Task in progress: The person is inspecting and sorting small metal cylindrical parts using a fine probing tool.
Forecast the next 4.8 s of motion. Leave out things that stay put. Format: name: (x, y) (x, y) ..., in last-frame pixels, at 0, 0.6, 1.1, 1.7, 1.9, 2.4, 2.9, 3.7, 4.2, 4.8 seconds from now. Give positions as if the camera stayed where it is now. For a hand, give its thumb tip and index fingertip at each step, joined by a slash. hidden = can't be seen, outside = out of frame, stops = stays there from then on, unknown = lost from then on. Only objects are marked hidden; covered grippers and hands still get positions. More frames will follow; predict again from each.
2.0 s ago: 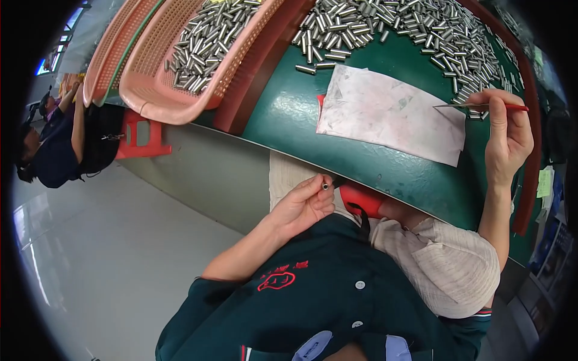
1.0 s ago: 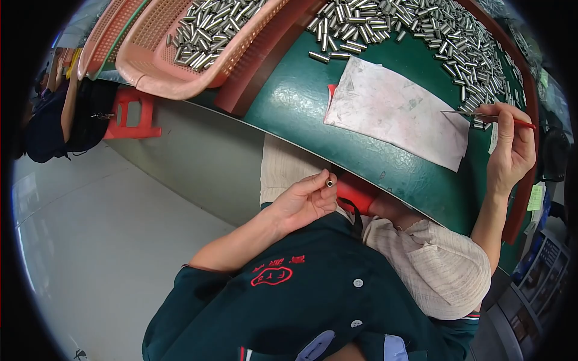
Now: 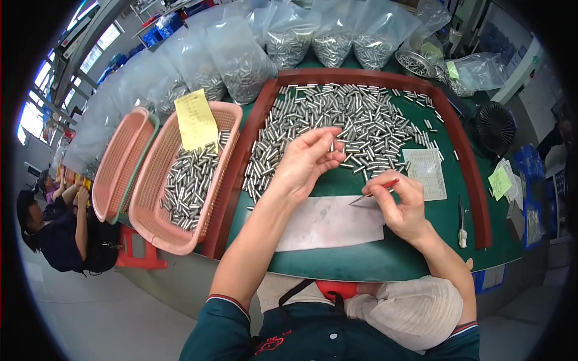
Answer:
red-handled needle file: (375, 191) (378, 188) (376, 187) (377, 188) (386, 189) (405, 183) (398, 183) (401, 188) (400, 188) (382, 197)
small metal cylinder: (332, 145) (339, 159) hidden hidden hidden hidden hidden hidden hidden hidden
left hand: (328, 136)/(336, 132) (338, 161)/(343, 151) (226, 124)/(220, 115) (303, 164)/(295, 164) (330, 163)/(327, 164) (345, 172)/(348, 173) (348, 175)/(349, 176) (343, 168)/(346, 169) unknown
right hand: (372, 186)/(372, 188) (371, 183)/(373, 184) (370, 183)/(372, 185) (371, 183)/(372, 184) (381, 184)/(384, 183) (394, 182)/(402, 176) (387, 183)/(395, 177) (387, 194)/(399, 184) (388, 192)/(399, 183) (370, 211)/(377, 200)

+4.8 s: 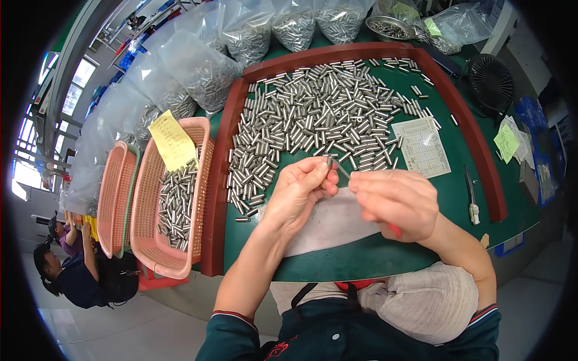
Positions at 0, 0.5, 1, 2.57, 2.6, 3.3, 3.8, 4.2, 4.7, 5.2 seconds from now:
red-handled needle file: (366, 195) (393, 184) (380, 178) (373, 186) (371, 187) (369, 192) (381, 186) (374, 183) (389, 177) (360, 191)
small metal cylinder: (329, 163) (320, 157) (326, 160) (326, 162) (326, 162) (326, 159) (313, 153) (316, 157) (304, 186) (288, 222)
left hand: (322, 161)/(331, 163) (315, 160)/(315, 153) (322, 164)/(321, 158) (316, 162)/(322, 163) (315, 162)/(322, 163) (314, 157)/(321, 157) (300, 152)/(307, 151) (307, 155)/(315, 153) (299, 150)/(303, 147) (292, 228)/(279, 221)
right hand: (354, 213)/(358, 200) (382, 192)/(387, 178) (369, 183)/(379, 174) (361, 197)/(371, 185) (361, 198)/(370, 186) (360, 214)/(371, 194) (366, 196)/(373, 183) (368, 195)/(378, 180) (375, 178)/(383, 170) (351, 189)/(356, 185)

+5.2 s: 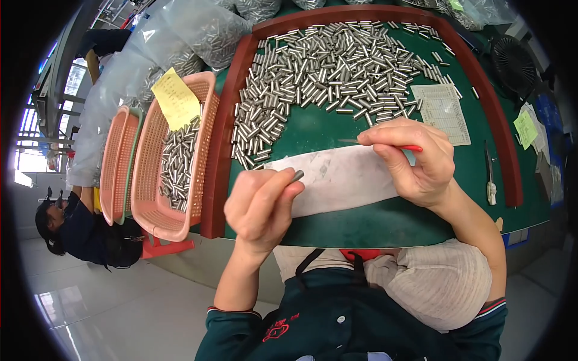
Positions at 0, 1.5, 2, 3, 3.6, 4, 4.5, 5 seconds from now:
small metal cylinder: (296, 176) (256, 260) (267, 253) (313, 91) (229, 81) hidden hidden hidden
left hand: (300, 183)/(286, 174) (243, 250)/(255, 260) (257, 245)/(266, 257) (318, 99)/(323, 80) (236, 89)/(217, 69) (204, 100)/(195, 95) (279, 127)/(282, 112) (289, 110)/(287, 103)
right hand: (368, 142)/(375, 138) (374, 142)/(367, 138) (385, 141)/(376, 131) (371, 143)/(368, 142) (365, 146)/(368, 142) (363, 146)/(366, 143) (362, 150)/(366, 145) (370, 148)/(374, 143)

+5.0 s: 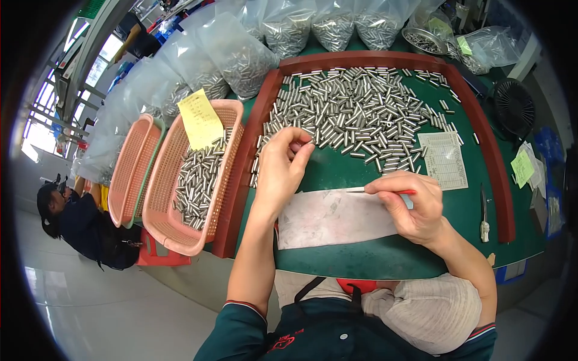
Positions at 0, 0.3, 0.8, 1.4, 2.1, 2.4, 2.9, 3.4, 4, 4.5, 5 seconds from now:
red-handled needle file: (381, 190) (406, 177) (401, 181) (393, 194) (390, 188) (382, 188) (378, 187) (377, 192) (378, 190) (392, 189) (388, 184)
left hand: (308, 149)/(307, 142) (337, 159)/(342, 158) unknown
right hand: (378, 191)/(382, 187) (403, 179)/(410, 169) (390, 185)/(402, 176) (376, 213)/(394, 195) (374, 201)/(390, 187) (375, 197)/(381, 185) (376, 197)/(377, 188) (377, 208)/(379, 195) (378, 206)/(379, 192) (385, 198)/(393, 191) (384, 192)/(393, 187)

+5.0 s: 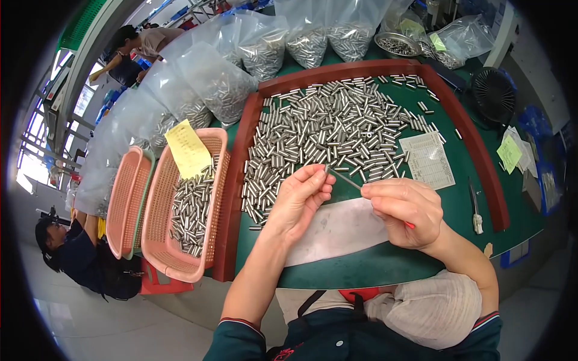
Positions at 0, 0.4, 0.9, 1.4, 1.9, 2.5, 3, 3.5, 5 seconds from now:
red-handled needle file: (371, 196) (374, 194) (369, 205) (365, 194) (395, 190) (401, 191) (399, 190) (389, 190) (375, 206)
small metal cylinder: (326, 169) (330, 169) (343, 173) (327, 162) hidden hidden hidden hidden (329, 165)
left hand: (318, 173)/(322, 168) (321, 173)/(324, 169) (336, 178)/(335, 175) (324, 169)/(324, 163) (335, 171)/(336, 168) (332, 167)/(336, 167) (334, 169)/(340, 169) (322, 172)/(330, 170) (322, 170)/(319, 166)
right hand: (368, 203)/(375, 199) (368, 202)/(375, 197) (364, 217)/(370, 208) (369, 202)/(370, 196) (398, 205)/(402, 187) (402, 203)/(405, 184) (400, 200)/(404, 183) (377, 197)/(386, 182) (376, 233)/(384, 211)

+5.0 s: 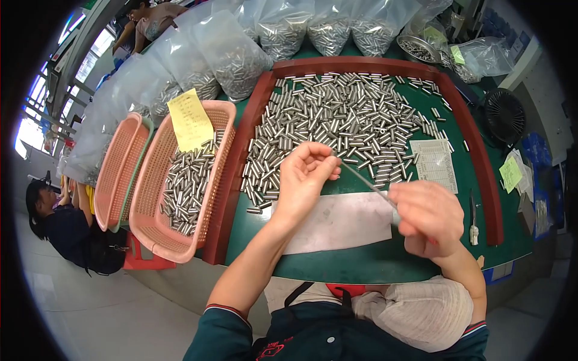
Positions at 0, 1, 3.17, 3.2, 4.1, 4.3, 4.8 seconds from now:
red-handled needle file: (390, 202) (388, 202) (393, 196) (390, 199) (376, 196) (376, 199) (375, 193)
small metal cylinder: (338, 155) (341, 165) (320, 156) (322, 160) (282, 262) (293, 258) (290, 288)
left hand: (330, 159)/(328, 154) (343, 172)/(337, 164) (319, 160)/(320, 153) (317, 164)/(318, 157) (292, 253)/(283, 249) (287, 259)/(283, 256) (281, 281)/(288, 291)
right hand: (387, 230)/(399, 208) (381, 219)/(393, 205) (388, 195)/(396, 189) (382, 198)/(390, 193) (368, 195)/(372, 190) (370, 194)/(373, 189) (383, 187)/(378, 177)

